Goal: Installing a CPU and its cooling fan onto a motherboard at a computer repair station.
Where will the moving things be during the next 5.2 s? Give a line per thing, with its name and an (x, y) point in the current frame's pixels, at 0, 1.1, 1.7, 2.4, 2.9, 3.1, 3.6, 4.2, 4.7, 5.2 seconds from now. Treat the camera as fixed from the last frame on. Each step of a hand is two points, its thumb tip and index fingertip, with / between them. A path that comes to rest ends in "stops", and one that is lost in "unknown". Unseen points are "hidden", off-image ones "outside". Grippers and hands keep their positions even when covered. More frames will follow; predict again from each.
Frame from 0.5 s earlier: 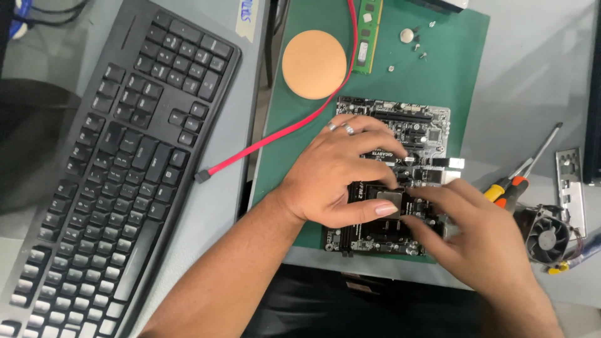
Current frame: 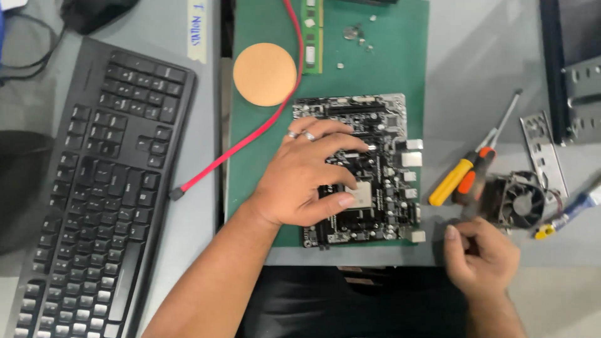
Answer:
black CPU cooling fan with heatsink: (516, 202) (516, 202) (516, 202) (516, 202) (535, 218) (596, 277) (434, 202) (404, 220) (382, 202) (376, 195)
left hand: (354, 195)/(350, 191) (353, 189)/(338, 199) (356, 187)/(338, 199) (346, 175)/(336, 183) (319, 225)/(322, 227) (329, 248)/(325, 243) (342, 248)/(342, 223) (312, 205)/(312, 206) (332, 234)/(334, 192) (339, 239)/(335, 173)
right hand: (454, 226)/(455, 239) (382, 203)/(364, 183) (374, 201)/(368, 181) (495, 239)/(551, 176) (527, 254)/(563, 206) outside (489, 177)/(387, 203) (387, 270)/(390, 199) (369, 246)/(369, 182) (363, 238)/(363, 180)

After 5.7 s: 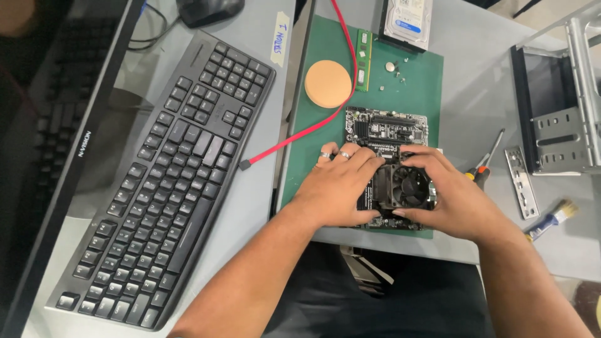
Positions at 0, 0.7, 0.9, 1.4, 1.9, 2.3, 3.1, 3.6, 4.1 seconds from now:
black CPU cooling fan with heatsink: (404, 187) (402, 187) (402, 188) (402, 186) (398, 189) (400, 185) (408, 181) (389, 178) (396, 181)
left hand: (376, 217)/(378, 162) (379, 217)/(383, 162) (380, 215)/(384, 162) (382, 216)/(388, 159) (382, 215)/(386, 162) (384, 216)/(390, 159) (391, 200)/(417, 149) (362, 206)/(385, 139) (394, 217)/(409, 151)
right hand: (398, 215)/(403, 167) (410, 214)/(404, 158) (416, 206)/(406, 156) (420, 160)/(397, 158) (417, 174)/(402, 165) (426, 211)/(413, 158) (429, 220)/(441, 226) (435, 217)/(430, 227) (412, 217)/(411, 217)

